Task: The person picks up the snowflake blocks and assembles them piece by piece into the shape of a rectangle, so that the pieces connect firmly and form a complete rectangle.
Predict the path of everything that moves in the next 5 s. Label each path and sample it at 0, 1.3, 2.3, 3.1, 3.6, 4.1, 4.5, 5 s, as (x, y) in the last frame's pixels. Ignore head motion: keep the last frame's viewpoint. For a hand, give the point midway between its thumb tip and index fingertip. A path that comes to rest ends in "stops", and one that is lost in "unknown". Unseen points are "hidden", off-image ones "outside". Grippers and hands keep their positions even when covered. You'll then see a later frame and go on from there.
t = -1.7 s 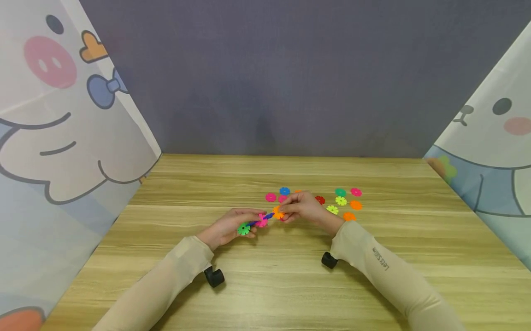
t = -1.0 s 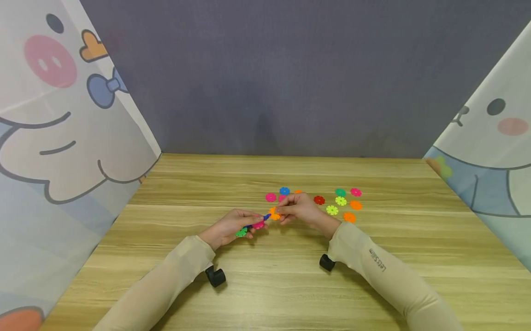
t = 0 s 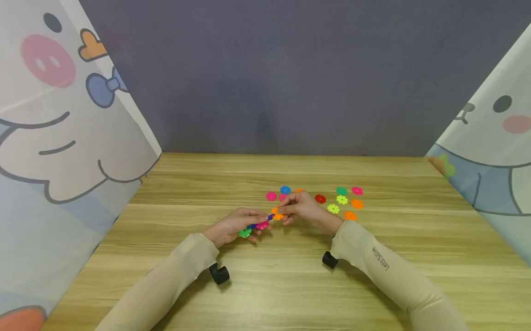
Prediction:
orange snowflake block: (277, 214) (271, 208) stops
left hand: (268, 222) (265, 218) (260, 210) stops
right hand: (278, 213) (280, 196) (273, 194) (269, 199) (270, 200) (272, 200) (277, 201) (280, 202)

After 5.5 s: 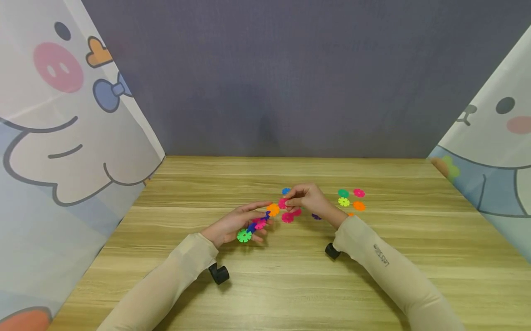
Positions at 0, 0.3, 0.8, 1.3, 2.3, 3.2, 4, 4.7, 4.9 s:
right hand: (285, 204) (285, 204) (284, 205) (284, 204) (281, 205) (286, 203) (285, 218) (287, 223) (288, 222)

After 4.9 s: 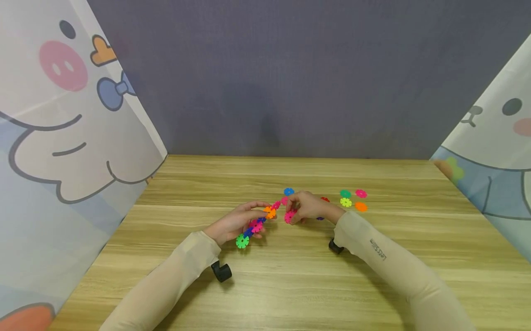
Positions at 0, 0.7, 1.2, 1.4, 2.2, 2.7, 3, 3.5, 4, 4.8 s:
pink snowflake block: (290, 217) (291, 217) (290, 210) (290, 207) (288, 201) (286, 203) (285, 204) (285, 203) (285, 203) (282, 200)
left hand: (269, 214) (269, 213) (268, 211) (268, 212) (271, 213) (273, 214) (276, 210) (278, 208) (278, 206) (276, 199)
right hand: (289, 221) (290, 217) (292, 209) (292, 205) (289, 200) (286, 202) (286, 202) (285, 201) (286, 201) (283, 198)

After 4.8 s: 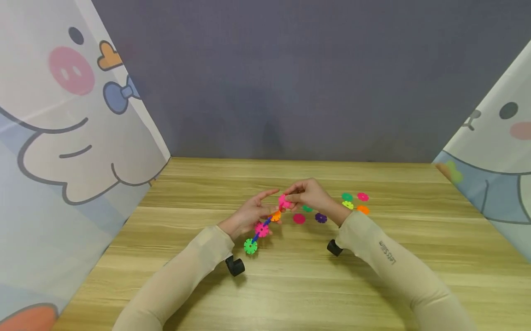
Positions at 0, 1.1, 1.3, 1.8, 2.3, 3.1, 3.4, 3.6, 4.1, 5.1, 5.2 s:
multicolored snowflake block chain: (260, 234) (265, 240) (265, 240) (266, 239) (267, 238) (267, 238) (267, 238) (268, 238) (270, 239) stops
magenta snowflake block: (299, 219) (299, 219) (299, 219) (299, 219) (300, 218) (297, 211) (295, 201) (293, 200) (291, 199) stops
right hand: (285, 200) (297, 209) (299, 212) (299, 222) (301, 223) (300, 213) (299, 207) (298, 205) (296, 204) (292, 204) (292, 204)

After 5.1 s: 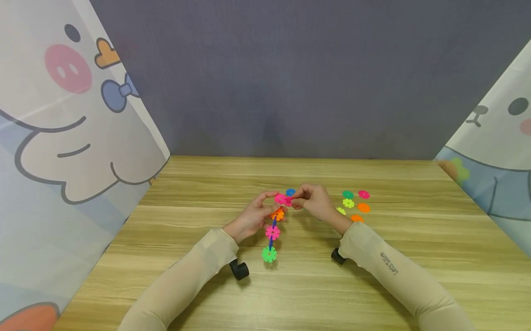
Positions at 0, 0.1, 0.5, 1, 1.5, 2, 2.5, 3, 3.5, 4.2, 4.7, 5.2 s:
pink snowflake block: (280, 199) (281, 199) (280, 200) (277, 202) (273, 201) stops
magenta snowflake block: (288, 200) (288, 200) (287, 200) (283, 203) (281, 202) stops

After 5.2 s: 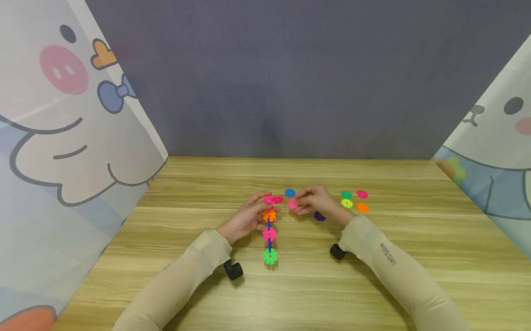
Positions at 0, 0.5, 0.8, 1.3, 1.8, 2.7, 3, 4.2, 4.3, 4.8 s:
multicolored snowflake block chain: (270, 241) (272, 240) (274, 240) (277, 242) (273, 246) stops
magenta snowflake block: (279, 200) (280, 200) (281, 200) (282, 201) (279, 204) (278, 201) (277, 206) (271, 205) stops
pink snowflake block: (293, 203) (293, 201) (292, 200) (290, 201) (288, 203) (287, 200) (286, 204) (279, 201) stops
right hand: (296, 203) (296, 201) (295, 200) (293, 201) (290, 203) (290, 200) (289, 203) (293, 193) stops

